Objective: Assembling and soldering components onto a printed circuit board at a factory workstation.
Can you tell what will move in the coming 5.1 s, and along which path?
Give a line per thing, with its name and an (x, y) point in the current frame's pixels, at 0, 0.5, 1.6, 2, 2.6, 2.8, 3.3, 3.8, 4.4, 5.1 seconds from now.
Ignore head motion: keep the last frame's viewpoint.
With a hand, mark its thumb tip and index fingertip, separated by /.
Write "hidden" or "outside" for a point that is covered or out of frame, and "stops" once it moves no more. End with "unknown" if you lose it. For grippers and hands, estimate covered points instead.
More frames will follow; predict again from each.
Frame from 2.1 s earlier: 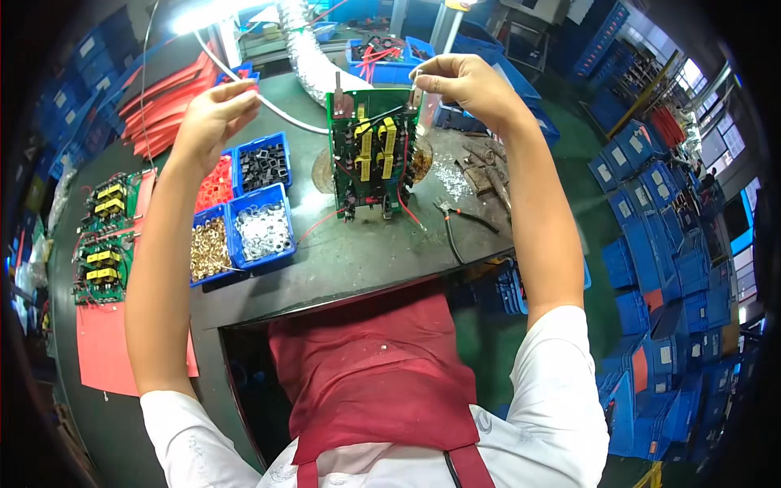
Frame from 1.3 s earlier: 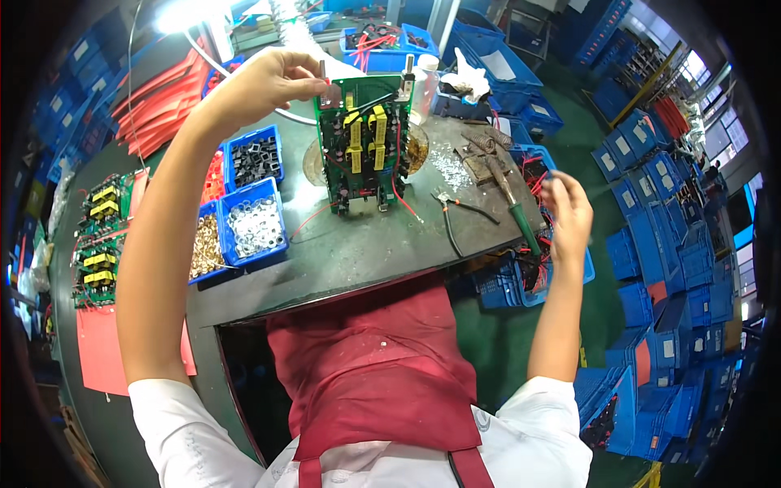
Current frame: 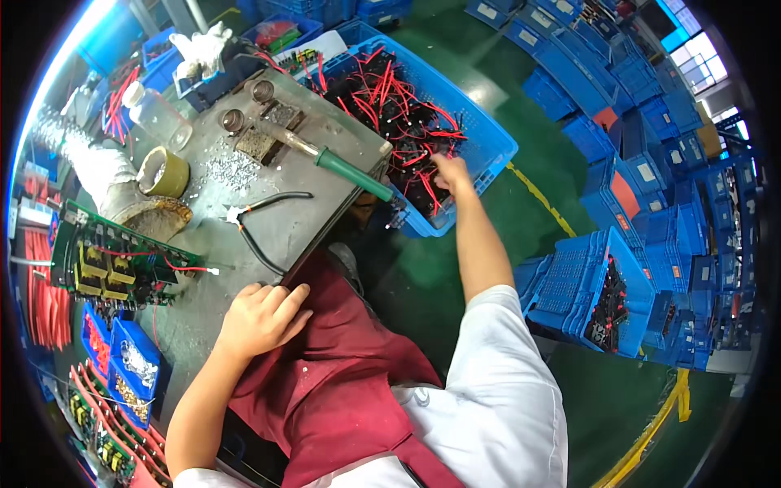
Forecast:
black end panel with fan and red wires: (427, 181) (580, 311) (118, 475) (95, 441) (93, 416) (58, 376) hidden hidden hidden (32, 307)
left hand: (303, 312)/(303, 287) (316, 474)/outside unknown
right hand: (430, 153)/(434, 165) (619, 329)/(547, 307) unknown

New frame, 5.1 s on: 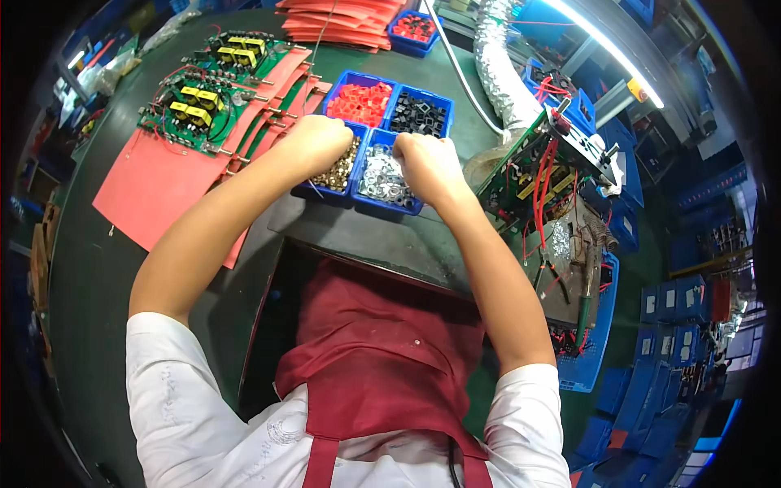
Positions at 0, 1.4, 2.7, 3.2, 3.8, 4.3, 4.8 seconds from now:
silver washer: hidden hidden (632, 125) (656, 145) hidden hidden hidden
left hand: (331, 146)/(327, 146) (342, 141)/(340, 140) (633, 127)/(626, 124) (664, 135)/(656, 131) (621, 202)/(620, 190) (594, 208)/(595, 187) (615, 221)/(616, 205)
right hand: (407, 158)/(404, 156) (411, 161)/(414, 159) (664, 177)/(665, 169) (663, 151)/(668, 142) (602, 107)/(603, 99) (601, 61)/(598, 95) (620, 94)/(609, 103)

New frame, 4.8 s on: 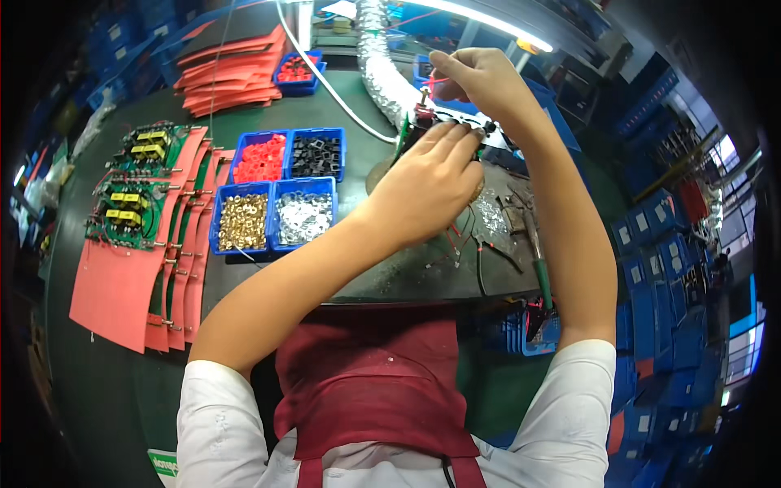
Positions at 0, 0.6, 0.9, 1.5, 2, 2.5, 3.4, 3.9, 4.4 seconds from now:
green circuit board with yellow transformers: (417, 149) (417, 149) (417, 149) (417, 149) (417, 149) (417, 149) (417, 149) (417, 149) (370, 213)
black end panel with fan and red wires: (458, 122) (458, 122) (458, 122) (458, 122) (458, 122) (458, 122) (458, 122) (458, 122) (311, 239)
left hand: (470, 184)/(466, 167) (492, 189)/(494, 172) (507, 193)/(507, 179) (537, 105)/(519, 115) (505, 167)/(483, 136) (498, 172)/(473, 136) (503, 169)/(477, 133) (501, 169)/(476, 132) (380, 265)/(358, 227)
right hand: (431, 59)/(435, 73) (458, 76)/(465, 80) (473, 83)/(477, 82) (536, 117)/(532, 101) (531, 134)/(527, 123) (511, 130)/(530, 138) (558, 160)/(537, 141) (555, 169)/(529, 157) (444, 270)/(439, 263)

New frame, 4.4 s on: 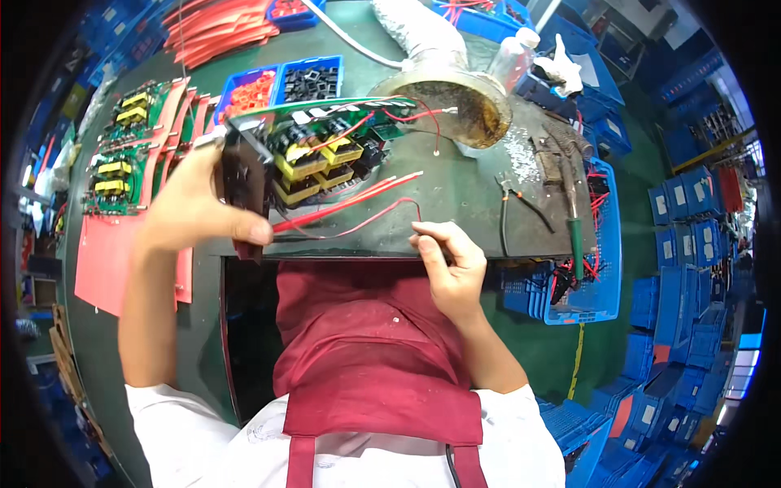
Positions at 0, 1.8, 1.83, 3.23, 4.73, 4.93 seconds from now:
green circuit board with yellow transformers: (320, 149) (371, 205) (372, 206) (420, 187) (399, 195) (399, 195)
black end panel with fan and red wires: (244, 189) (323, 289) (323, 289) hidden (358, 241) hidden
green-handled soldering iron: (574, 220) (574, 220) (574, 220) (574, 220) (548, 246) (533, 241)
solder wire: (222, 206) (222, 206) (222, 206) (222, 206) (379, 208) (341, 140)
brass nut: hidden (292, 288) (293, 288) (386, 259) (372, 263) (372, 263)
left hand: (270, 238)/(260, 173) (362, 315)/(343, 269) (364, 315)/(345, 267) (386, 226)/(421, 210) (354, 205)/(351, 197) (376, 201)/(372, 196)
right hand: (422, 238)/(416, 227) (393, 247)/(390, 232) (394, 248)/(390, 232) (457, 217)/(473, 217) (530, 256)/(536, 241) (514, 253)/(522, 239)

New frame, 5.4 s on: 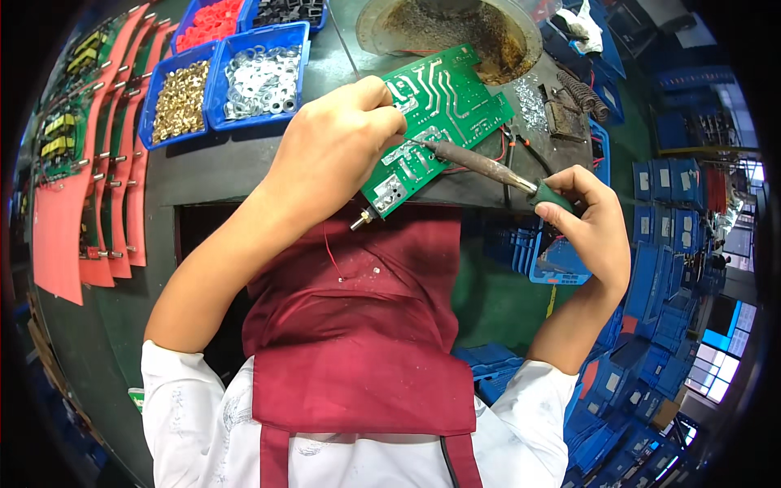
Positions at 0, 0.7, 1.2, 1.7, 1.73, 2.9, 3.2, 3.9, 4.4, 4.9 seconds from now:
green-handled soldering iron: (531, 189) (528, 177) (529, 175) (529, 172) (529, 171) (529, 167) (530, 167) (552, 176) (589, 176) (585, 178)
black and orange wire cutters: (519, 146) (519, 146) (519, 146) (519, 146) (519, 146) (519, 146) (519, 146) (519, 146) (519, 146) (539, 155)
solder wire: (348, 55) (350, 65) (356, 65) (362, 65) (362, 65) (374, 69) (377, 69) (276, 43) (191, 51) (215, 65)
left hand: (392, 137)/(386, 131) (392, 140)/(385, 134) (394, 142)/(389, 136) (402, 144)/(392, 137) (401, 144)/(392, 137) (399, 145)/(395, 143) (401, 144)/(396, 143) (372, 100)/(359, 92) (275, 97)/(269, 90) (304, 102)/(301, 87)
right hand: (540, 210)/(552, 194) (542, 199)/(552, 179) (542, 196)/(552, 176) (543, 194)/(554, 172) (542, 193)/(554, 171) (543, 191)/(549, 166) (544, 190)/(549, 164) (561, 199)/(569, 177) (587, 191)/(599, 187) (531, 165)/(556, 150)

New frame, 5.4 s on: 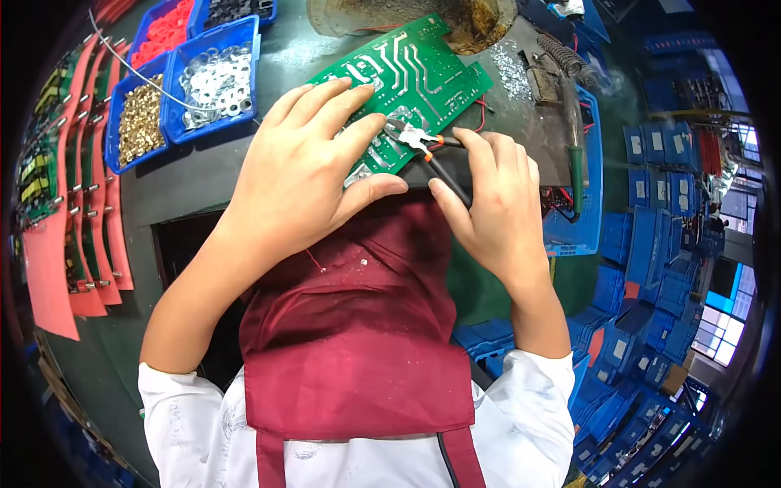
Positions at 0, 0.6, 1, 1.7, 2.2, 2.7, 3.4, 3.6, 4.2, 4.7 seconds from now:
green circuit board with yellow transformers: (384, 104) (384, 104) (384, 104) (37, 213) hidden (84, 412) stops
green circuit board with yellow transformers: (40, 177) (40, 177) (40, 177) (40, 177) (40, 177) (40, 177) hidden hidden (231, 65) outside
black end panel with fan and red wires: hidden hidden hidden (89, 330) (73, 373) (88, 392) (108, 415) (108, 415) (108, 415) hidden
black and orange wire cutters: (436, 152) (433, 161) (512, 131) (507, 124) (519, 123) stops
right hand: (447, 183)/(466, 131) (437, 192)/(465, 158) (522, 156)/(505, 135) (516, 150)/(539, 121) (321, 134)/(314, 105) (149, 233)/(138, 208) (160, 262)/(141, 238) (114, 255)/(86, 235) (184, 124)/outside outside

